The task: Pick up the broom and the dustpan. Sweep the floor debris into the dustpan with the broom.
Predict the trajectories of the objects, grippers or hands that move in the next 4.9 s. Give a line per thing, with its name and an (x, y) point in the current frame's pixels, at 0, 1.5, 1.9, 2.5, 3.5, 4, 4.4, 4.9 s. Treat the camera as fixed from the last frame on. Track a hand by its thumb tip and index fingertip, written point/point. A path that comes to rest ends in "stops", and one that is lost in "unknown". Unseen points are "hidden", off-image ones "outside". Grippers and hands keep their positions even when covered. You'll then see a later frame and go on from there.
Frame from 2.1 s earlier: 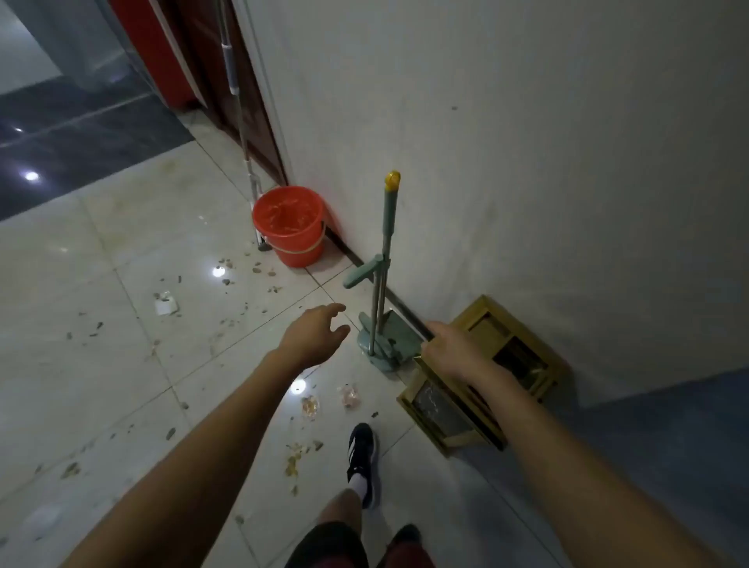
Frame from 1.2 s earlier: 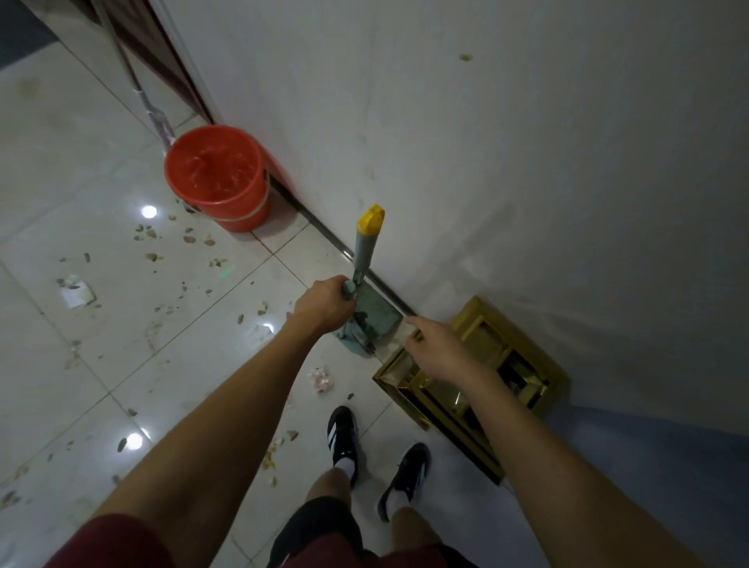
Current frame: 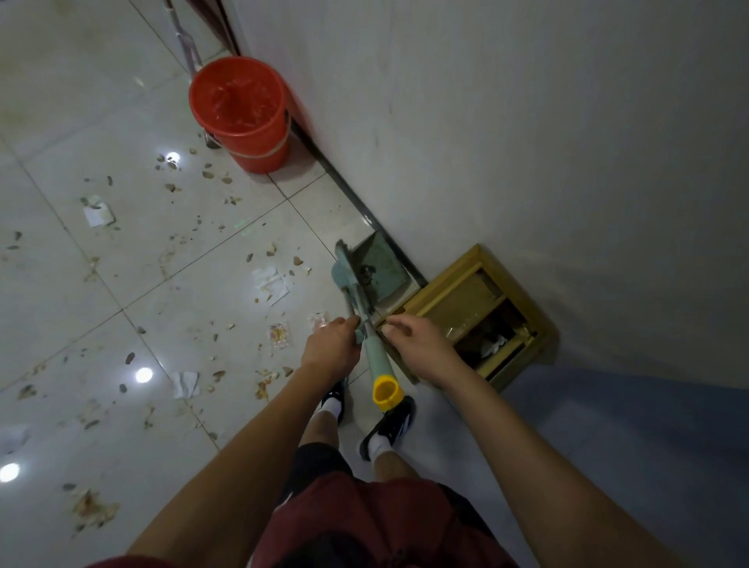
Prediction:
green long-handled dustpan: (374, 272) (335, 254) (288, 262) (243, 264) (251, 270) (244, 329) (215, 381) (224, 385)
green broom with yellow tip: (362, 307) (356, 320) (323, 313) (317, 234) (349, 261) (329, 338) (293, 373) (322, 403)
left hand: (362, 339)/(358, 323) (341, 357)/(341, 333) (272, 331)/(273, 307) (199, 292)/(198, 277) (202, 300)/(199, 288) (204, 409)/(198, 392) (152, 494)/(153, 478) (110, 534)/(119, 513)
right hand: (385, 324)/(386, 317) (376, 389)/(370, 363) (362, 377)/(357, 350) (319, 268)/(324, 259) (366, 295)/(369, 294) (346, 408)/(357, 392) (331, 414)/(326, 430) (331, 485)/(328, 494)

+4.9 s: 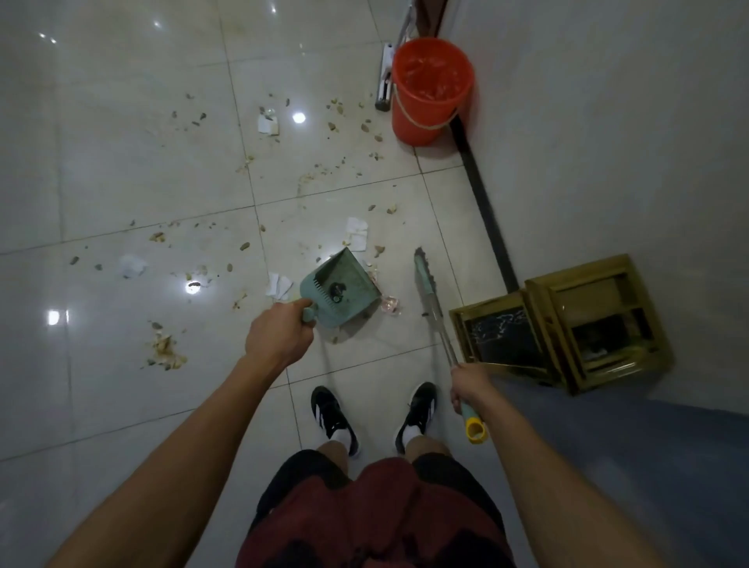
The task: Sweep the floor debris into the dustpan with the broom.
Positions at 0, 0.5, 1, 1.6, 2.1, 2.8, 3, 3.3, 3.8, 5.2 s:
green long-handled dustpan: (339, 289) (331, 299) (250, 309) (195, 344) (264, 361) (150, 378) (112, 374) (75, 376) (68, 412) outside
green broom with yellow tip: (440, 328) (414, 345) (319, 315) (281, 309) (371, 357) (242, 349) (205, 331) (176, 307) (129, 325) (36, 401)
crumpled white tissue: (279, 286) (279, 286) (262, 290) (215, 303) (256, 288) stops
pinkish crumpled wrapper: (391, 305) (391, 305) (293, 286) (234, 300) (280, 288) (280, 288) (165, 312) (232, 286) stops
clear wrapper with orange bits: (371, 280) (371, 280) (289, 269) (229, 279) (278, 253) stops
left hand: (309, 318)/(314, 309) (296, 324)/(301, 311) (219, 343)/(223, 333) (174, 383)/(182, 375) (245, 402)/(249, 388) (133, 422)/(137, 416) (95, 421)/(99, 413) (59, 422)/(67, 416) (55, 469)/(62, 464) outside
right hand: (458, 379)/(450, 386) (410, 384)/(406, 386) (330, 348)/(322, 352) (313, 337)/(306, 345) (383, 401)/(380, 405) (263, 377)/(254, 380) (228, 356)/(220, 358) (202, 332)/(202, 337) (183, 331)/(181, 335) (95, 367)/(103, 362)

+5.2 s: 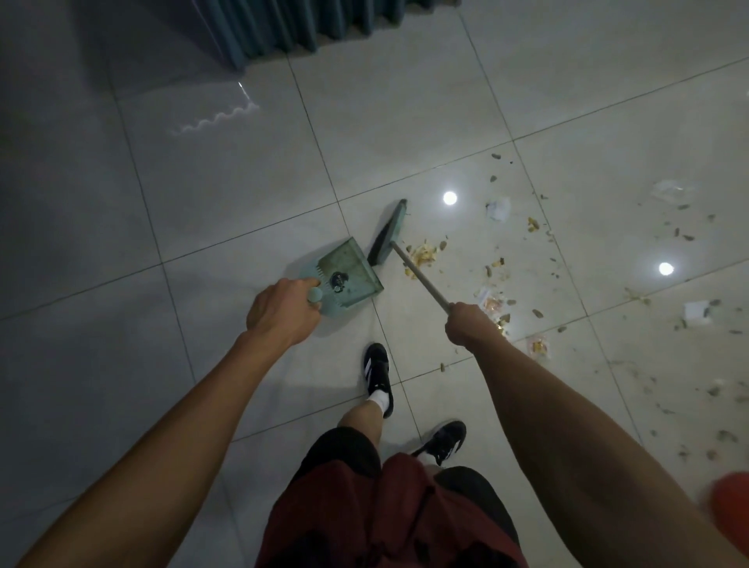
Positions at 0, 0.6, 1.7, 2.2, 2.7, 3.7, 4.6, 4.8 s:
green long-handled dustpan: (343, 278) (455, 377) (389, 560) (520, 565) (610, 548) (469, 362) (510, 104) (523, 90)
green broom with yellow tip: (415, 269) (546, 381) (469, 497) (577, 498) (684, 484) (539, 318) (546, 119) (554, 114)
pinkish crumpled wrapper: (490, 305) (496, 313) (516, 335) (516, 335) (546, 333) hidden (534, 316) (534, 316)
clump of yellowish shell scraps: (421, 255) (493, 329) (496, 334) (496, 334) (531, 329) (506, 315) stops
left hand: (310, 301)/(316, 293) (410, 392)/(412, 381) outside outside (563, 561)/outside (423, 375)/(425, 375) (465, 105)/(464, 108) (475, 88)/(469, 88)
right hand: (454, 321)/(454, 315) (584, 445)/(576, 430) (532, 545)/(529, 529) (656, 544)/(642, 526) outside/(734, 520) (588, 371)/(584, 372) (563, 163)/(555, 167) (571, 158)/(565, 163)

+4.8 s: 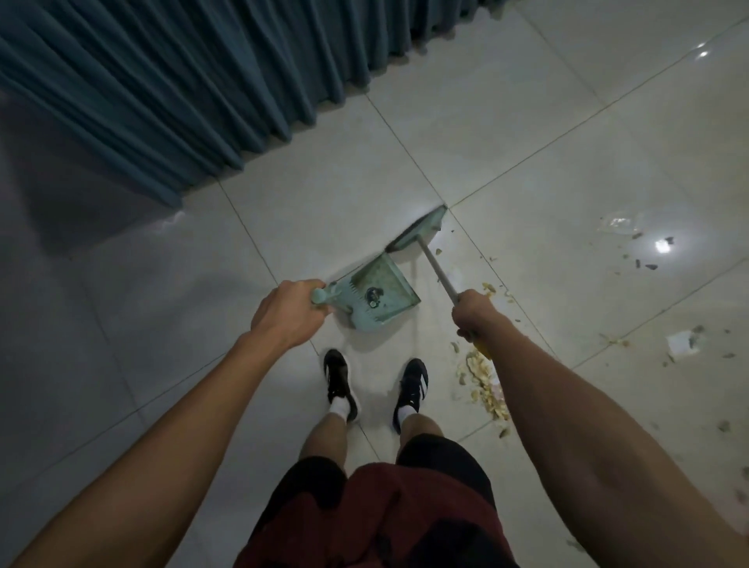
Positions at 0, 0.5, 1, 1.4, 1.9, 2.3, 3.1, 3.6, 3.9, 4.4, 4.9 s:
green long-handled dustpan: (377, 294) (368, 308) (400, 358) (426, 408) (426, 315) (432, 206) (505, 266) (558, 358) (569, 315) (571, 128) (656, 63)
green broom with yellow tip: (437, 266) (449, 317) (482, 415) (511, 467) (502, 353) (496, 243) (556, 350) (600, 455) (623, 386) (635, 202) (701, 140)
left hand: (328, 306)/(319, 311) (329, 294)/(329, 297) (365, 342)/(364, 346) (400, 379)/(399, 383) (389, 292)/(389, 296) (402, 193)/(410, 195) (479, 253)/(487, 252) (535, 327)/(539, 329) (542, 281)/(542, 286) (541, 106)/(541, 116) (622, 37)/(621, 50)
right hand: (462, 311)/(460, 310) (468, 378)/(472, 373) (486, 499)/(487, 489) (500, 538)/(505, 526) (486, 427)/(494, 424) (491, 300)/(489, 301) (542, 423)/(543, 417) (571, 511)/(572, 506) (582, 447)/(583, 447) (613, 268)/(612, 271) (682, 204)/(680, 208)

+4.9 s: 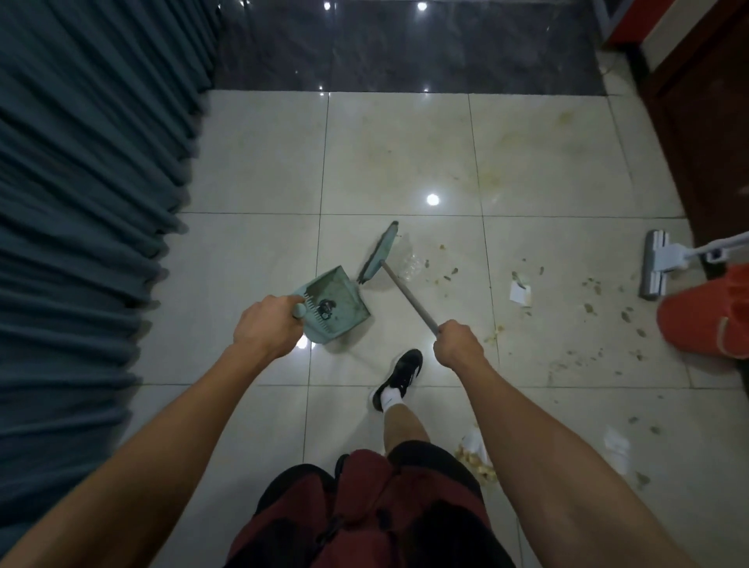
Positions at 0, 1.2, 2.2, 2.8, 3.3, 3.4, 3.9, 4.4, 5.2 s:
green long-handled dustpan: (331, 306) (376, 218) (473, 361) (463, 303) (412, 193) (411, 186) (437, 193) (503, 268) (573, 317)
green broom with yellow tip: (405, 290) (436, 248) (534, 448) (527, 341) (467, 211) (465, 202) (489, 232) (554, 342) (613, 380)
left hand: (293, 318)/(300, 318) (351, 214)/(354, 214) (451, 339)/(459, 338) (435, 280)/(438, 282) (392, 189)/(398, 188) (390, 183)/(395, 181) (417, 186)/(420, 186) (483, 250)/(485, 252) (549, 286)/(552, 289)
right hand: (444, 342)/(444, 336) (462, 297)/(462, 298) (536, 521)/(530, 513) (523, 412)/(523, 409) (476, 262)/(477, 262) (473, 249)/(472, 250) (494, 279)/(494, 281) (547, 400)/(543, 399) (591, 439)/(588, 439)

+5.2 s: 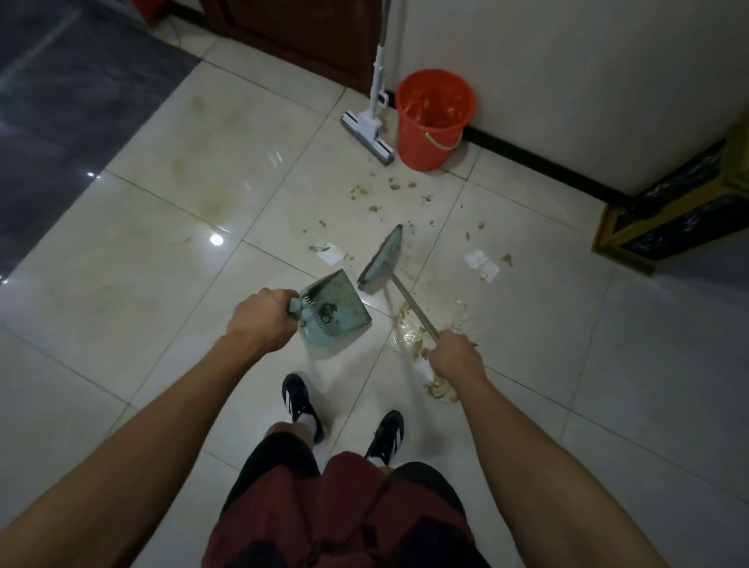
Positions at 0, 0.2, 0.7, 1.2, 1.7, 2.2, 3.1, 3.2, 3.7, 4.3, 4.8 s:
green long-handled dustpan: (332, 309) (280, 289) (180, 239) (209, 224) (310, 252) (364, 272) (255, 127) (251, 117) (249, 107) (271, 112) (346, 157)
green broom with yellow tip: (406, 296) (355, 266) (247, 215) (296, 225) (395, 278) (437, 295) (318, 128) (313, 120) (315, 114) (355, 153) (422, 218)
left hand: (292, 315)/(298, 312) (243, 295)/(249, 292) (149, 243)/(154, 244) (177, 226)/(180, 226) (279, 248)/(283, 245) (328, 252)/(330, 253) (227, 119)/(227, 124) (226, 109)/(225, 115) (223, 96)/(224, 102) (247, 103)/(250, 109) (323, 139)/(327, 142)
right hand: (438, 350)/(439, 347) (393, 317)/(395, 315) (286, 246)/(288, 248) (327, 261)/(332, 262) (420, 324)/(421, 324) (449, 351)/(451, 346) (340, 163)/(344, 168) (333, 152)/(338, 158) (334, 148)/(337, 154) (370, 191)/(374, 199) (426, 268)/(431, 271)

